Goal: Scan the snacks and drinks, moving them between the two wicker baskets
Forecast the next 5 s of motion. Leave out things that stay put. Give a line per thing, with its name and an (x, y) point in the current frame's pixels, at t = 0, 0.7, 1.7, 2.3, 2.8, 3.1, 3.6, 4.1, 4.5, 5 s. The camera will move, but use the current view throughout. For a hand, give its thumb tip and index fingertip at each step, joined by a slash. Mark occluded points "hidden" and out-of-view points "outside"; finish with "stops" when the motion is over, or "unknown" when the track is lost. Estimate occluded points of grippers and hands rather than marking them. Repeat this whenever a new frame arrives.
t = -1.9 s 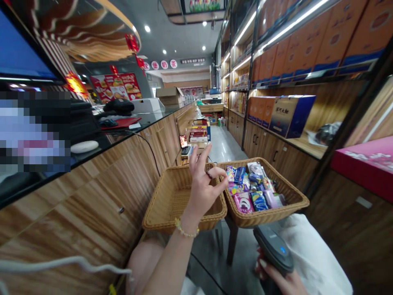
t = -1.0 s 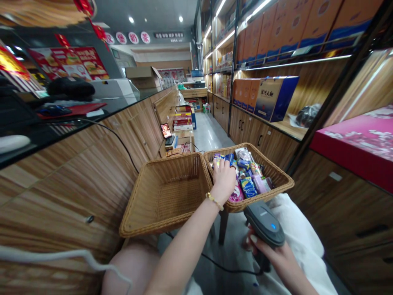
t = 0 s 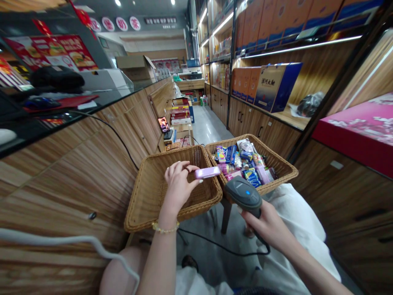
gray barcode scanner: (244, 196) (248, 196) (258, 196) (259, 195) (258, 193) (249, 193) (245, 194) (248, 200) (248, 202) (260, 200)
purple candy tin: (208, 172) (206, 172) (198, 189) (198, 189) (198, 189) (198, 189) (198, 189) (198, 189) (198, 189) hidden
purple candy tin: (220, 154) (220, 154) (220, 154) (222, 154) (212, 152) (203, 163) (199, 167) (190, 173) (186, 178) (181, 184)
left hand: (197, 179)/(199, 171) (195, 176)/(199, 167) (217, 163)/(217, 151) (225, 162)/(227, 146) (211, 146)/(213, 148) (195, 153)/(204, 160) (194, 159)/(201, 164) (195, 166)/(184, 160) (198, 168)/(187, 157) (227, 171)/(222, 153)
right hand: (242, 212)/(246, 215) (245, 213)/(249, 215) (256, 213)/(255, 214) (257, 211)/(257, 213) (251, 209)/(256, 218) (240, 212)/(244, 219) (235, 213)/(230, 214) (239, 219)/(235, 219) (240, 218)/(238, 221) (253, 216)/(254, 221)

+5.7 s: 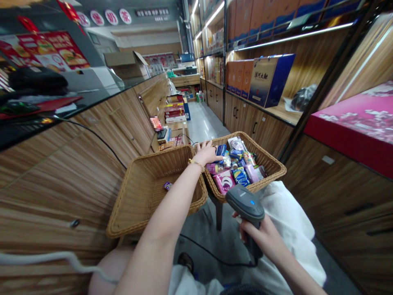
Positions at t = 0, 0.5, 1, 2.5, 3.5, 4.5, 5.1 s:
gray barcode scanner: (245, 204) (244, 205) (241, 206) (226, 202) (228, 205) (243, 200) (240, 201)
blue gum pack: (221, 151) (228, 158) (224, 178) (201, 172) (182, 170) hidden hidden
left hand: (224, 158)/(218, 149) (224, 165)/(225, 150) (217, 178)/(219, 172) (194, 174)/(199, 170) (177, 169)/(178, 165) (213, 159)/(222, 157) (218, 161)/(219, 157)
right hand: (238, 219)/(235, 222) (237, 221)/(234, 222) (231, 226)/(233, 227) (220, 221)/(224, 225) (225, 223)/(226, 224) (240, 217)/(242, 219) (235, 218)/(237, 221)

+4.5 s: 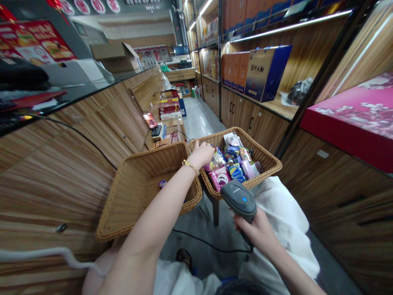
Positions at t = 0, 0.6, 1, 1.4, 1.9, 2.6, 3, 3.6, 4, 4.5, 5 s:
gray barcode scanner: (238, 199) (234, 200) (232, 201) (225, 203) (220, 202) (220, 204) (227, 204) (237, 203) (240, 203) (237, 204) (223, 205)
small silvery bottle: (218, 157) (219, 157) (203, 158) (193, 164) (190, 169) (178, 166) (176, 171) (172, 181) stops
blue and yellow snack packet: hidden hidden (216, 157) (216, 157) (216, 157) (216, 157) (216, 157) (213, 156) (210, 155) (206, 153) (187, 167)
left hand: (208, 156)/(217, 154) (213, 159)/(214, 155) (199, 155)/(199, 156) (190, 169)/(190, 162) (185, 176)/(188, 166) (177, 174)/(175, 163) (185, 175)/(184, 163) (226, 160)/(224, 153) (240, 152)/(228, 147) (212, 154)/(203, 155) (184, 177)/(181, 167)
right hand: (235, 216)/(236, 219) (229, 218)/(231, 220) (229, 219)/(229, 221) (221, 221)/(223, 224) (215, 219)/(218, 223) (218, 222)/(219, 224) (225, 223)/(225, 224) (234, 222)/(235, 223) (236, 220)/(236, 220) (233, 222)/(234, 223) (220, 224)/(221, 226)

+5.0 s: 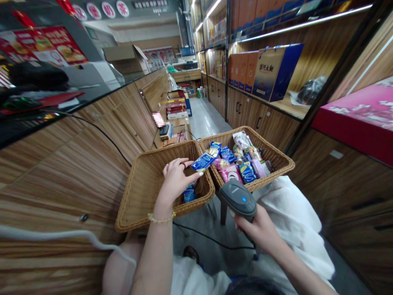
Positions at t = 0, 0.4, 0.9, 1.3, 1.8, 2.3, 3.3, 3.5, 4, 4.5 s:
blue and yellow snack packet: (203, 161) (201, 163) (199, 164) (198, 171) (198, 171) (198, 171) hidden hidden hidden hidden
blue and yellow snack packet: (214, 149) (214, 149) (214, 149) (214, 149) (214, 149) (218, 147) (207, 157) (206, 159) (203, 165) (202, 166)
left hand: (197, 172)/(194, 163) (196, 174)/(194, 165) (196, 174)/(193, 165) (185, 169)/(180, 160) (213, 155)/(209, 151) (220, 156)/(213, 147) (205, 164)/(198, 158) (204, 166)/(197, 165) (194, 169)/(195, 164) (192, 168)/(193, 165)
right hand: (236, 217)/(237, 219) (230, 217)/(231, 220) (233, 217)/(234, 219) (235, 218)/(235, 219) (242, 219)/(243, 221) (243, 220)/(244, 221) (239, 218)/(240, 220) (237, 218)/(237, 219) (233, 216)/(235, 218) (230, 221)/(231, 225)

